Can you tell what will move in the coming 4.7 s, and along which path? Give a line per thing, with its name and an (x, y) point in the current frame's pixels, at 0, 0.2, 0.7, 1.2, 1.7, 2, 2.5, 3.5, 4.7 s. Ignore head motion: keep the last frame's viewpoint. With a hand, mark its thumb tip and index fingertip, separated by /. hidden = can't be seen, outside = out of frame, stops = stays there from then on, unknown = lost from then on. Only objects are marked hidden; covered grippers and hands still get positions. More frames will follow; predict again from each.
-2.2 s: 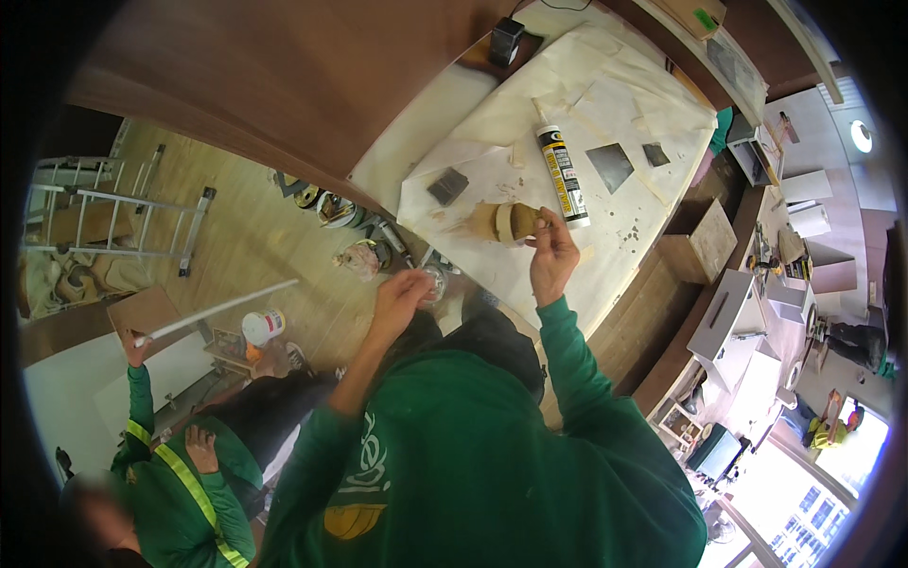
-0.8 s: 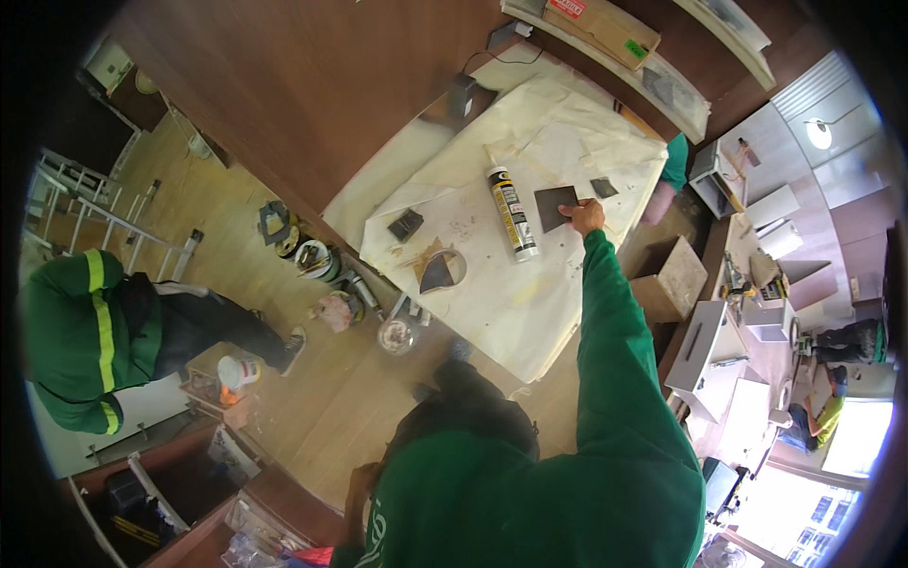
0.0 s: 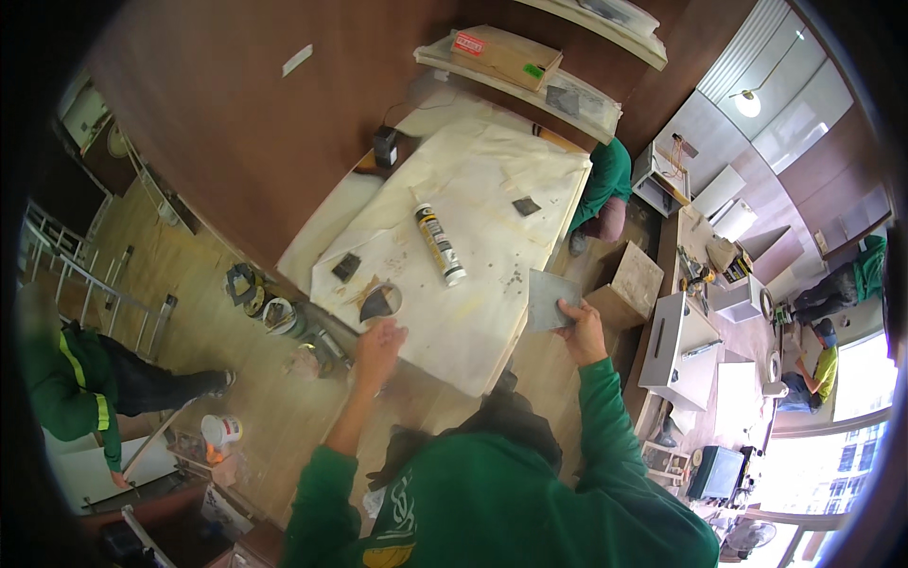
large grey square scraper sheet: (553, 301) (587, 241) hidden hidden hidden (507, 111) hidden hidden hidden
left hand: (401, 331)/(393, 322) (392, 260)/(388, 255) (374, 229)/(369, 241) (377, 229)/(372, 240) (379, 227)/(375, 238) (380, 227)/(377, 239) (380, 229)/(375, 240) (382, 235)/(375, 243) (381, 236)/(376, 244)
right hand: (563, 298)/(558, 295) (587, 252)/(587, 252) (555, 144)/(556, 141) (526, 128)/(525, 125) (519, 117)/(519, 114) (518, 122)/(517, 120) (515, 115)/(513, 111) (461, 95)/(462, 89) (456, 89)/(458, 86)

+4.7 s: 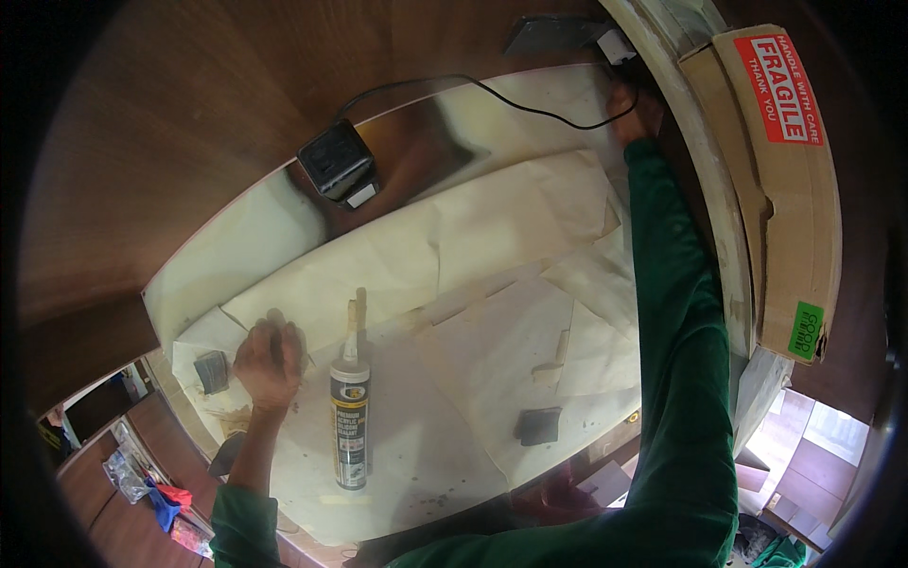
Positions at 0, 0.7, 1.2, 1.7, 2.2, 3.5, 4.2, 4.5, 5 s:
right hand: (618, 82)/(624, 78) (613, 92)/(614, 81) (610, 95)/(613, 89) (605, 99)/(608, 94) (604, 97)/(608, 90) (601, 98)/(606, 92) (605, 101)/(613, 89) (609, 101)/(615, 95) (610, 95)/(616, 85)

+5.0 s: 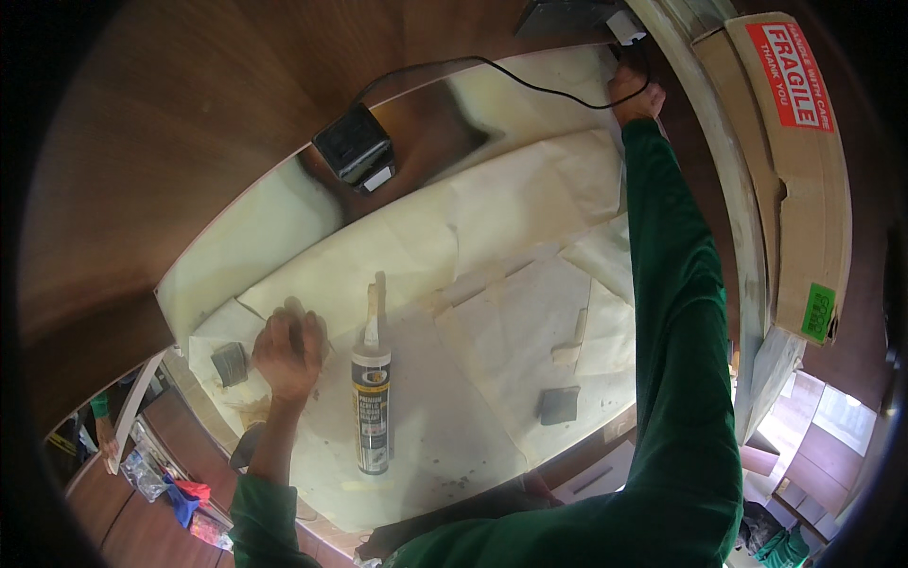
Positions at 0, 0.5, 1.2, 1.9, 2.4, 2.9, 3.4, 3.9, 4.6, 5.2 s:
large grey square scraper sheet: (620, 57) (616, 56) (622, 56) (600, 258) (518, 314) stops
right hand: (619, 75)/(624, 64) (611, 75)/(618, 62) (619, 72)/(623, 61) (620, 242)/(617, 226) (619, 48)/(611, 48) (628, 56)/(620, 51) (629, 64)/(625, 54) (582, 118)/(566, 110) (590, 104)/(585, 89) (572, 117)/(583, 117)

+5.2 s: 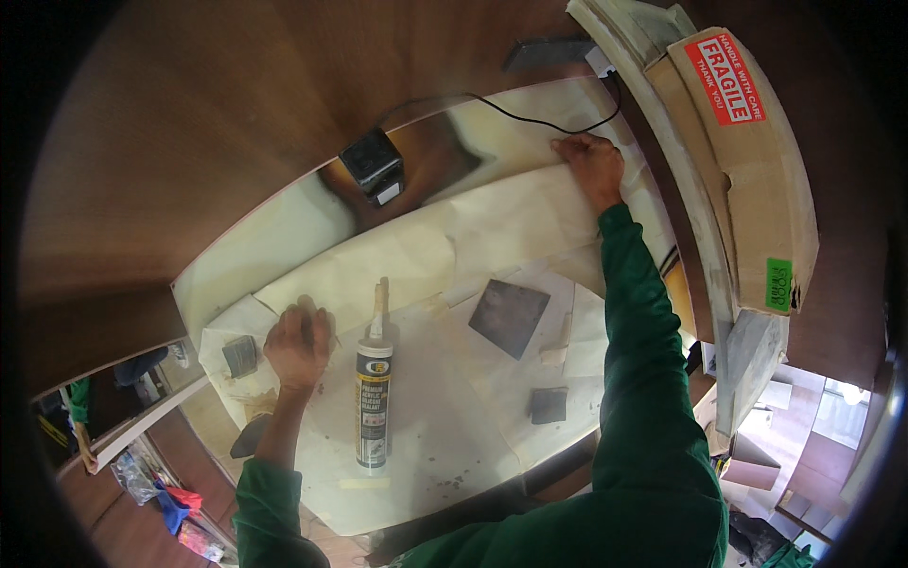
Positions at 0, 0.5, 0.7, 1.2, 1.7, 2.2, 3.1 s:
right hand: (558, 144)/(568, 144) (561, 142)/(572, 142) (560, 145)/(571, 145) (572, 143)/(571, 138) (584, 138)/(580, 136) (574, 140)/(581, 137) (556, 143)/(561, 140)

